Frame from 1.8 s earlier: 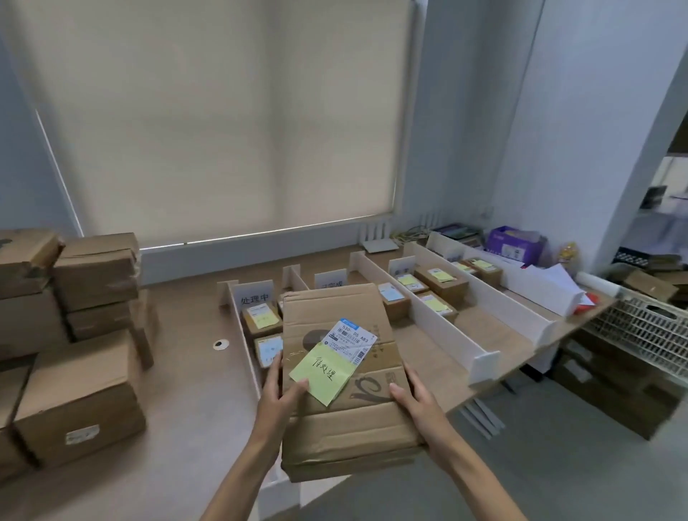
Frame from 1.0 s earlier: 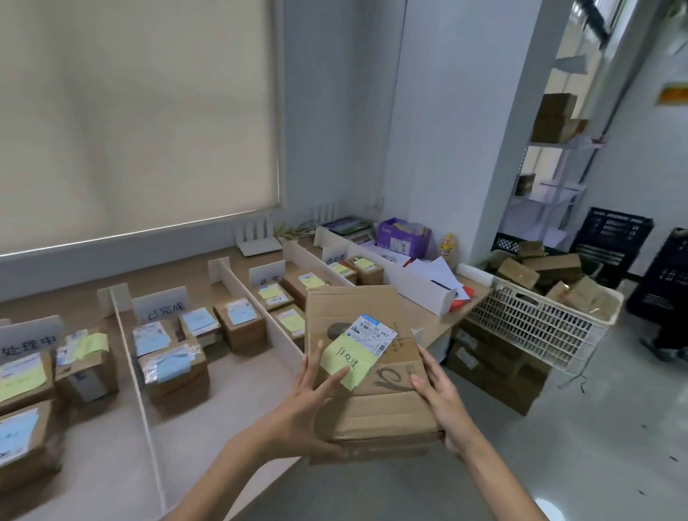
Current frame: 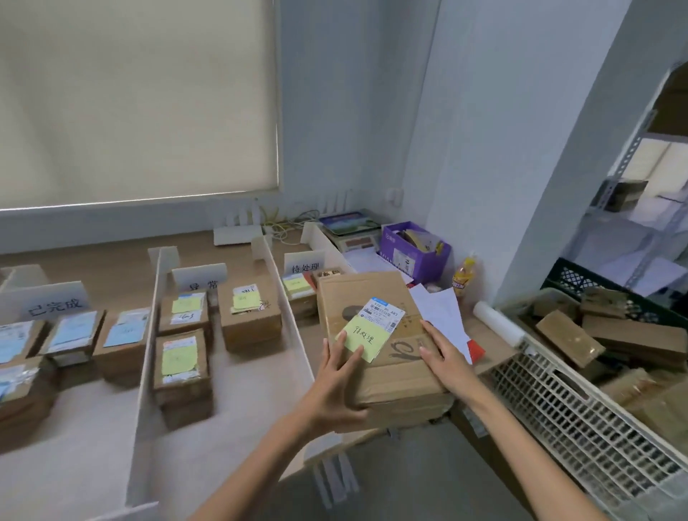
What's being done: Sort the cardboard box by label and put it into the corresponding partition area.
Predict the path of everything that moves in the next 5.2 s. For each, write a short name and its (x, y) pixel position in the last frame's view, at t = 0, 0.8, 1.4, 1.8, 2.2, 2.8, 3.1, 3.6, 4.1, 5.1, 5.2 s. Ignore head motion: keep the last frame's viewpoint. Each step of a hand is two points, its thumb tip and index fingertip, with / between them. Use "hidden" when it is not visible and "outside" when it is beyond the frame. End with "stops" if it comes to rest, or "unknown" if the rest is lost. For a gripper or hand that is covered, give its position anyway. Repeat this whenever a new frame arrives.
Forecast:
wide cardboard box with a drawn 9 and green note: (378, 344) (353, 341) (343, 337) (315, 332) stops
left hand: (369, 406)/(359, 340) (344, 370)/(341, 339) (346, 372)/(341, 351) (270, 393)/(265, 380) outside unknown
right hand: (420, 345)/(419, 319) (380, 337)/(370, 326) (380, 340)/(364, 324) (319, 348)/(304, 346) (157, 451)/(142, 464) outside outside outside outside outside outside

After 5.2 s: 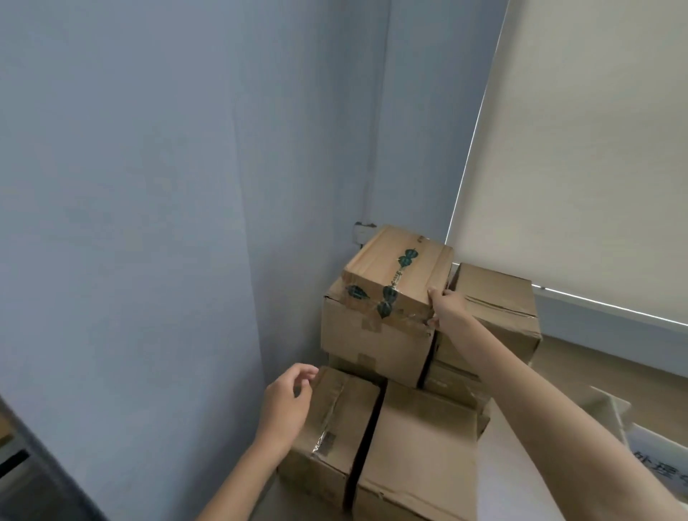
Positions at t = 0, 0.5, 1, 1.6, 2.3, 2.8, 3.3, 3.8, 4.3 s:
flat cardboard box with leaf-print tape and green note: (397, 273) (365, 331) (393, 396) outside hidden hidden hidden hidden hidden
left hand: (303, 380)/(319, 373) (287, 343)/(324, 359) outside/(335, 426) outside unknown
right hand: (432, 286)/(436, 294) (439, 367)/(430, 352) outside/(415, 431) outside unknown

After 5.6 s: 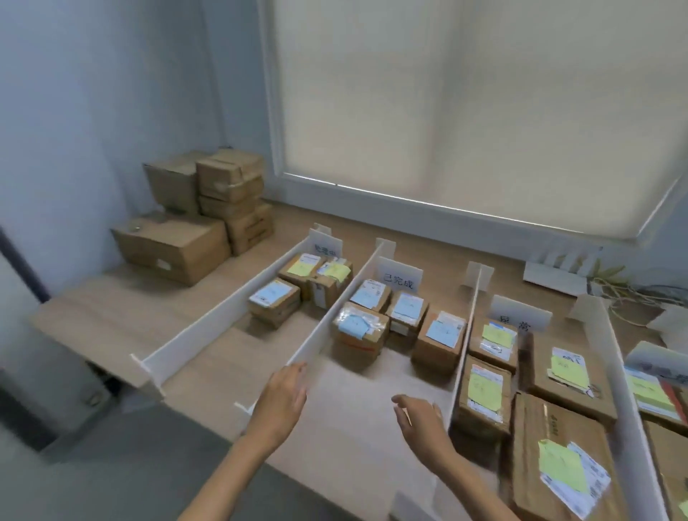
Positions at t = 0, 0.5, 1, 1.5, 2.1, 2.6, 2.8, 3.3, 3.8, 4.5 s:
creased cardboard box with green note: (230, 174) (230, 174) (230, 174) (230, 174) (223, 173) (211, 165) (185, 173) (121, 189) (76, 202) (8, 250)
left hand: (304, 385)/(306, 360) (56, 373)/(65, 358) (70, 273)/(80, 267) (128, 220)/(137, 218) (167, 210)/(174, 207) (156, 192)/(162, 191) (143, 174)/(159, 184) (104, 200)/(117, 195) (12, 197)/(22, 182) outside/(31, 232)
right hand: (398, 403)/(390, 397) (217, 359)/(213, 366) (193, 250)/(185, 256) (217, 177)/(215, 182) (221, 163)/(237, 176) (216, 168)/(222, 173) (197, 182)/(207, 188) (113, 193)/(156, 193) (122, 233)/(146, 246) (23, 284)/(68, 266)

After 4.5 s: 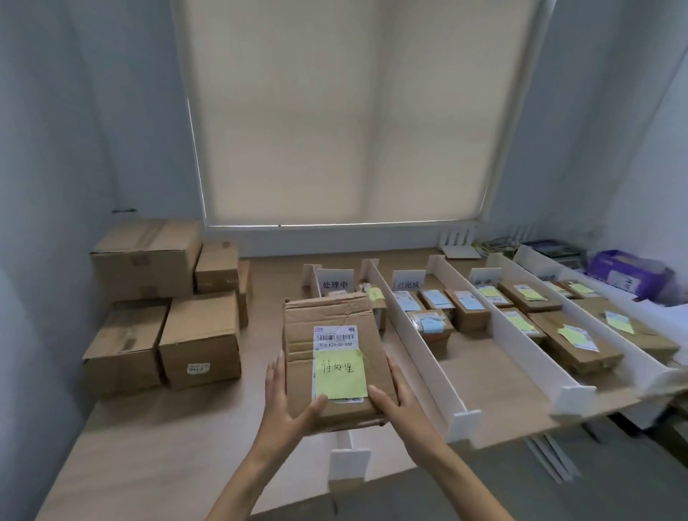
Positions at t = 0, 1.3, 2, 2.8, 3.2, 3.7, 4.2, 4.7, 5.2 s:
creased cardboard box with green note: (337, 361) (652, 352) (672, 297) (629, 298) (633, 294) (626, 300) stops
left hand: (332, 400)/(284, 344) (676, 389)/(649, 341) (679, 317)/(672, 284) (644, 313)/(637, 287) (643, 303)/(623, 283) (576, 336)/(568, 332) (565, 449)/(558, 429) (364, 396)/(366, 381) (260, 332)/(266, 325)
right hand: (366, 388)/(379, 350) outside outside (667, 312)/(653, 293) (666, 298)/(651, 284) (589, 319)/(579, 318) (523, 367)/(522, 374) (394, 326)/(393, 330) (311, 275)/(302, 277)

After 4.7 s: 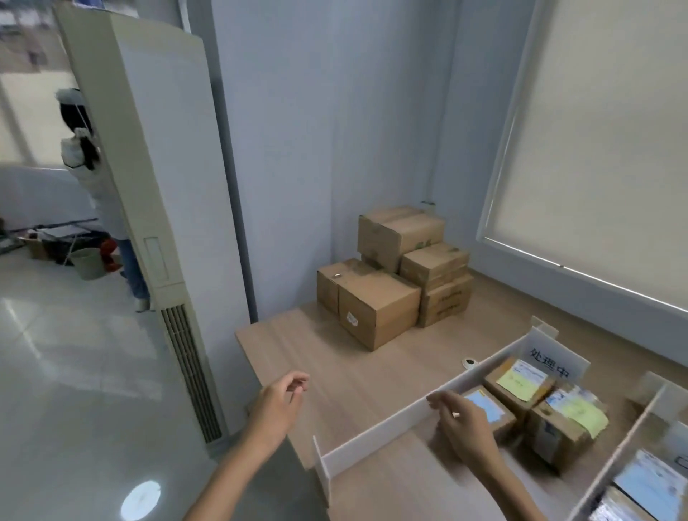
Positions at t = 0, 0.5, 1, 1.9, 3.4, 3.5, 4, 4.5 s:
narrow long cardboard box with barcode and pink note: (434, 263) (434, 263) (430, 262) (409, 273) (321, 424) (330, 446) outside (476, 485)
left hand: (300, 387)/(313, 381) (352, 306)/(361, 305) (375, 273)/(381, 273) (374, 251)/(385, 262) (242, 386)/(267, 362) (246, 407)/(270, 381) (323, 493)/(342, 470) (443, 432)/(462, 432)
right hand: (441, 407)/(426, 403) (447, 300)/(435, 295) (426, 258)/(432, 271) (417, 285)/(412, 289) (200, 462)/(269, 451) (204, 486)/(285, 485) outside (469, 496)/(490, 480)

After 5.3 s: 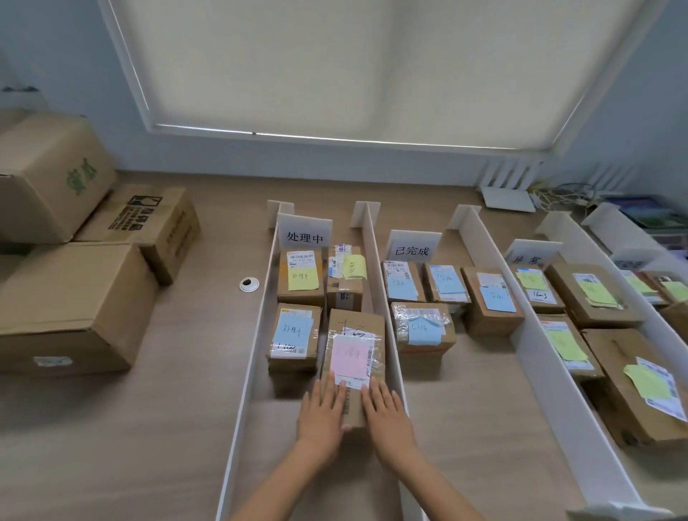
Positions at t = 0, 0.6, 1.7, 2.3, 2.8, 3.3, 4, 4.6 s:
narrow long cardboard box with barcode and pink note: (353, 365) (366, 353) (366, 353) (366, 353) (366, 353) (366, 353) (366, 353) hidden
large cardboard box with white sticker and pink note: (70, 306) (70, 306) (88, 309) (72, 365) outside outside outside outside
left hand: (348, 417)/(342, 375) (170, 486)/(169, 454) outside outside outside unknown
right hand: (365, 428)/(369, 382) (314, 455)/(307, 437) (65, 305)/(108, 313) (68, 389)/(79, 383) outside outside unknown

